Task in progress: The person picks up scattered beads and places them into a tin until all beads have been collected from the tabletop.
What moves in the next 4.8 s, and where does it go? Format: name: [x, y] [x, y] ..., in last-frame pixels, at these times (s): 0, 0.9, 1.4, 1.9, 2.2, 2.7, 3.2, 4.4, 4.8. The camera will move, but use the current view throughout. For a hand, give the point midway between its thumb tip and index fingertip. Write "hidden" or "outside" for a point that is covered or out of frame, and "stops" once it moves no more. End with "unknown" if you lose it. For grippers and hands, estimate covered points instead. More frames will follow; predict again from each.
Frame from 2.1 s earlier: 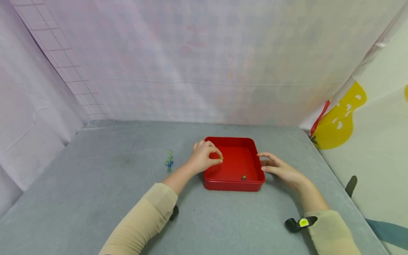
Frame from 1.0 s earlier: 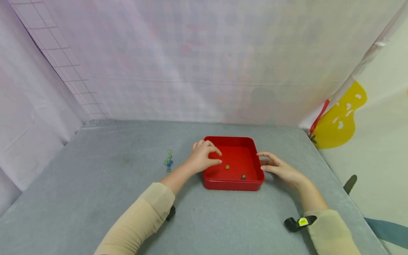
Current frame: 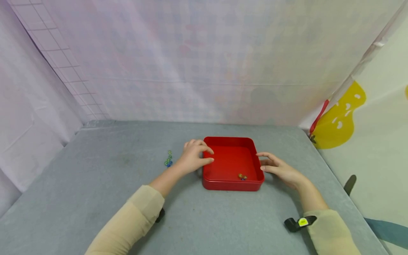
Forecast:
left hand: [219, 156] [206, 157] [198, 157] [190, 157] [185, 156] [177, 155] [174, 157] [173, 161] [174, 163]

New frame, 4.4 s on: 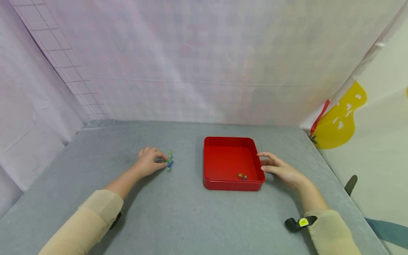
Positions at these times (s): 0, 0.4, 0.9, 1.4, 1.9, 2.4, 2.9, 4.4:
green glass bead: [166, 162] [167, 162] [165, 162] [164, 158] [170, 155] [178, 154] [188, 151] [214, 151]
left hand: [174, 161] [175, 163] [173, 161] [171, 156] [177, 155] [185, 154] [195, 152] [220, 152]

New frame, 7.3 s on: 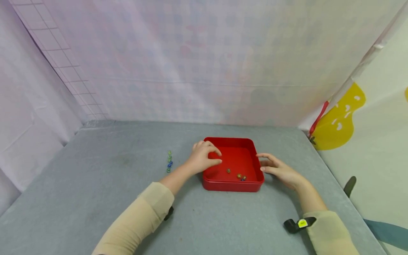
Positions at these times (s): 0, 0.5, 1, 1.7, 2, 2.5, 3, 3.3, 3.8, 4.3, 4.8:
left hand: [226, 158] [222, 156] [216, 154] [208, 155] [203, 155] [194, 156] [186, 156] [183, 157] [177, 162] [176, 166] [176, 169]

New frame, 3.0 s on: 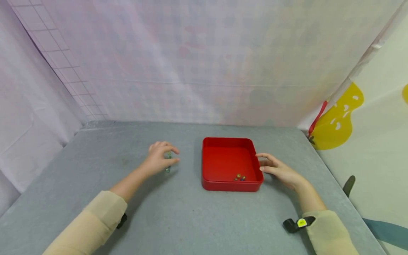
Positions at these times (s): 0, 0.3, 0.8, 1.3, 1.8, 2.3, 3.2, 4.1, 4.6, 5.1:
green glass bead: [167, 170] [167, 170] [167, 170] [168, 170] [168, 170] [168, 171] [166, 168] [171, 160] [179, 157] [189, 155]
left hand: [186, 156] [182, 157] [177, 163] [176, 167] [175, 169] [176, 171] [175, 168] [179, 161] [186, 157] [196, 155]

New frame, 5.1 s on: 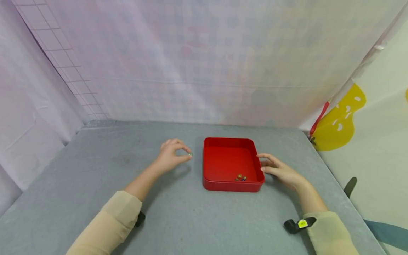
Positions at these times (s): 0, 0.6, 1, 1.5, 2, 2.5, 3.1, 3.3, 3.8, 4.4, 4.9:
green glass bead: [191, 155] [204, 154] [209, 154] [213, 156] [214, 160] [214, 162] [223, 173] [223, 173] [223, 173] hidden hidden
left hand: [197, 155] [209, 155] [214, 155] [219, 157] [220, 160] [219, 161] [217, 157] [215, 156] [209, 155] [200, 155] [191, 154]

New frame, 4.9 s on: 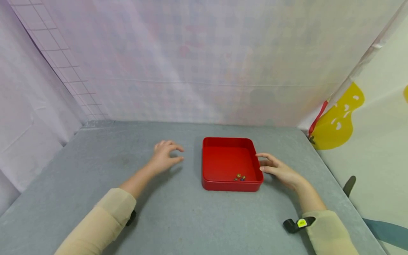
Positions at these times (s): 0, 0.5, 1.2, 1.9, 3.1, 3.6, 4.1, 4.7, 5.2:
left hand: [190, 154] [184, 154] [175, 151] [175, 148] [175, 151] [176, 152] [176, 153] [175, 149] [178, 145]

